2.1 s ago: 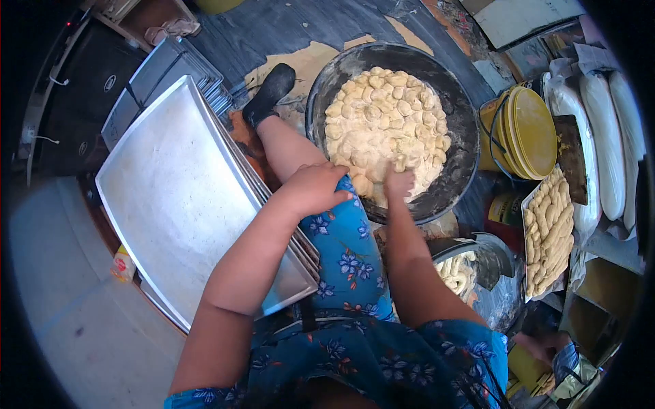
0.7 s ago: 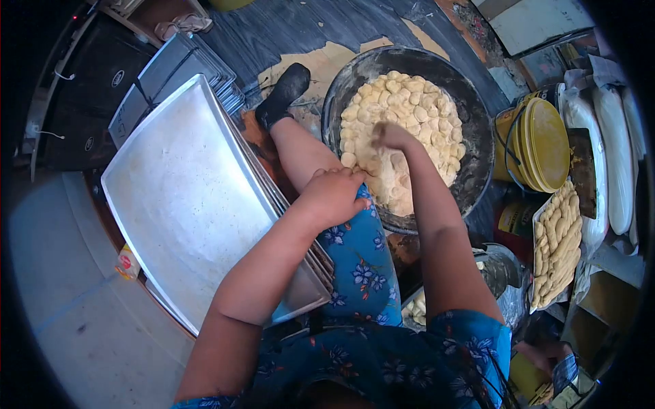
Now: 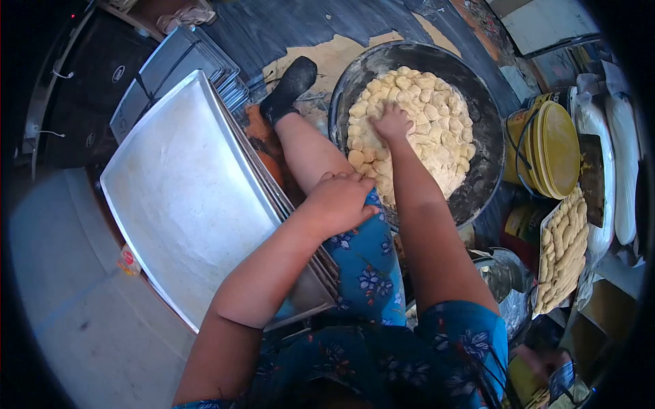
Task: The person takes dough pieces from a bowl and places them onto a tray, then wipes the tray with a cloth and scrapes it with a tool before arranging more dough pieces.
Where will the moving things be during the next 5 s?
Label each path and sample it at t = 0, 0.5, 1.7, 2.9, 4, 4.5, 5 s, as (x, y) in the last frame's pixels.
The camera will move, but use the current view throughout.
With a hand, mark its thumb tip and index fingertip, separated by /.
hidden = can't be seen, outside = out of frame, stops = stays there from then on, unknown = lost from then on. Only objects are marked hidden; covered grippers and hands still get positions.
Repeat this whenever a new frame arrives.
clump of dough pieces: hidden hidden hidden hidden (395, 193) (419, 196) (228, 271)
left hand: (373, 210)/(370, 182) (372, 210)/(366, 190) (374, 209)/(371, 181) (376, 197)/(372, 171) (370, 199)/(368, 174) (369, 214)/(369, 170) (151, 280)/(149, 237)
right hand: (375, 119)/(386, 105) (369, 133)/(375, 133) (364, 182)/(367, 163) (351, 160)/(357, 142) (390, 203)/(405, 182) (421, 191)/(430, 181) (230, 287)/(212, 220)

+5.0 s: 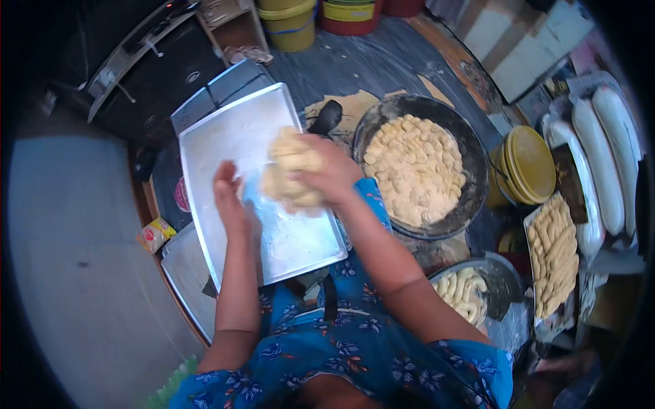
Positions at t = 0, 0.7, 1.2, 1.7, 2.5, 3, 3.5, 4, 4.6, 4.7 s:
clump of dough pieces: (293, 172) (250, 184) (250, 181) (251, 181) (246, 184) (240, 189) hidden hidden hidden hidden
clump of dough pieces: hidden hidden hidden hidden (422, 199) (280, 177) (259, 194) (259, 193) (254, 203) (255, 205)
left hand: (223, 180)/(226, 164) (263, 186)/(247, 170) (264, 186)/(248, 170) (265, 186)/(248, 170) (265, 187)/(248, 171) (247, 186)/(243, 178) (244, 187)/(242, 181) (246, 187)/(243, 181) (249, 225)/(238, 208) (246, 240)/(235, 222)
right hand: (292, 180)/(294, 139) (415, 192)/(427, 187) (387, 180)/(398, 166) (377, 193)/(377, 182) (418, 199)/(428, 192) (293, 202)/(285, 175) (269, 214)/(260, 188) (272, 215)/(262, 188) (271, 217)/(262, 193) (272, 224)/(262, 202)

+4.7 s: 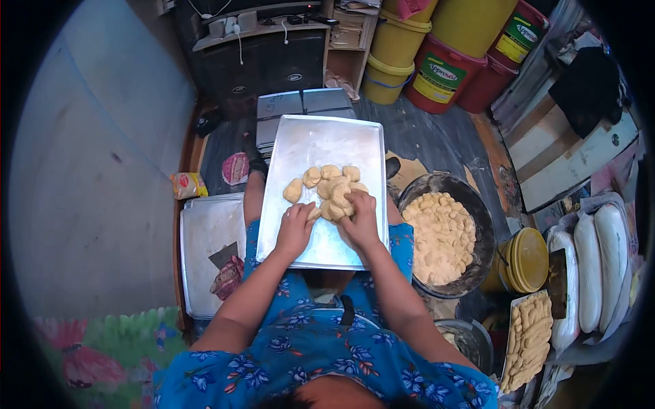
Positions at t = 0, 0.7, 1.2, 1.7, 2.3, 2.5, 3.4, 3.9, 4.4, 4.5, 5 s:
dough piece: (313, 214) (294, 141) (300, 124) (299, 126) stops
dough piece: (311, 177) (308, 177) (316, 126) stops
dough piece: hidden hidden (347, 171) (347, 171) (356, 144) (358, 128) (361, 132) stops
dough piece: (293, 190) (293, 190) (293, 190) (293, 190) (293, 190) (293, 190) (298, 157) (298, 151) stops
dough piece: hidden hidden hidden hidden hidden hidden (344, 179) (319, 151) stops
dough piece: hidden hidden hidden hidden hidden hidden hidden hidden (338, 167) (335, 170) (367, 152)
left hand: (313, 221)/(312, 203) (292, 146)/(291, 131) (303, 135)/(304, 122) (318, 138)/(323, 130) (319, 139)/(324, 134) (319, 139)/(323, 133) (295, 168)/(301, 158) (300, 160)/(300, 149) (318, 170)/(320, 160) (318, 169)/(319, 159) (340, 164)/(341, 161)
right hand: (343, 218)/(345, 198) (316, 182)/(306, 170) (318, 143)/(326, 130) (335, 135)/(340, 123) (360, 146)/(359, 137) (361, 136)/(361, 124) (340, 185)/(339, 173) (320, 163)/(330, 154) (337, 158)/(343, 149) (334, 165)/(341, 149) (365, 157)/(368, 144)

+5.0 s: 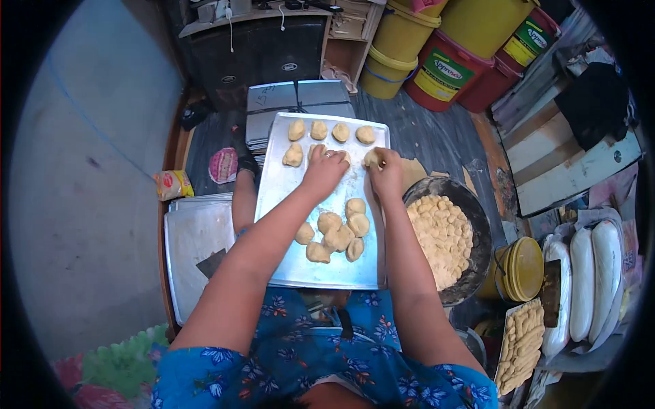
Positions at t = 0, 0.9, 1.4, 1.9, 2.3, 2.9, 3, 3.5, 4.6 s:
dough piece: (304, 233) (291, 204) (296, 187) (291, 180) stops
dough piece: (355, 208) (346, 194) (316, 190) stops
dough piece: hidden (329, 222) (327, 221) (341, 198) (346, 193) stops
dough piece: hidden hidden hidden (357, 223) (365, 193) stops
dough piece: hidden hidden hidden (328, 238) (328, 238) (321, 238) (311, 233) (289, 221) (287, 218)
dough piece: hidden hidden hidden (343, 240) (343, 240) (343, 240) (343, 240) (321, 237) (317, 222)
dough piece: (318, 253) (318, 253) (318, 253) (318, 253) (318, 253) (318, 253) (318, 253) (318, 253) (338, 229)
left hand: (343, 172)/(344, 168) (291, 214)/(283, 203) (294, 197)/(293, 183) (321, 200)/(315, 181) (349, 202)/(349, 187) (325, 244)/(324, 231) (312, 239)/(311, 228) (290, 227)/(287, 217) (319, 239)/(322, 222)
right hand: (370, 165)/(375, 150) (345, 196)/(350, 185) (330, 218)/(333, 204) (352, 212)/(357, 200) (367, 191)/(374, 184) (364, 200)/(365, 179) (364, 201)/(367, 181) (325, 236)/(322, 226) (339, 246)/(349, 234)

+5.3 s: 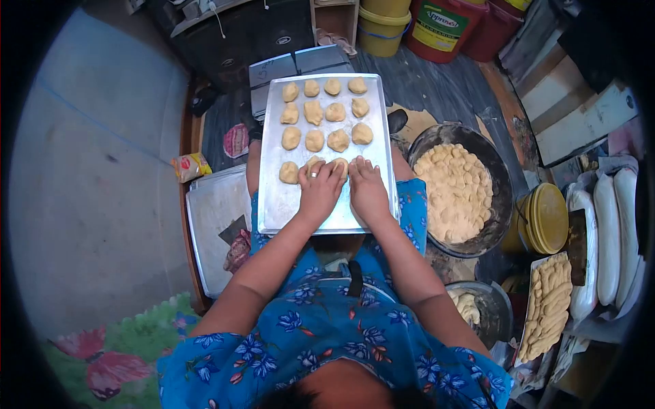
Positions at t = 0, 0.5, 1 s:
dough piece: (313, 167) (318, 167) (331, 173)
dough piece: (339, 167) (342, 169) (352, 171)
left hand: (342, 182)/(342, 166) (345, 185)/(343, 166) (394, 204)/(396, 183)
right hand: (353, 180)/(353, 164) (353, 187)/(355, 160) (438, 205)/(456, 195)

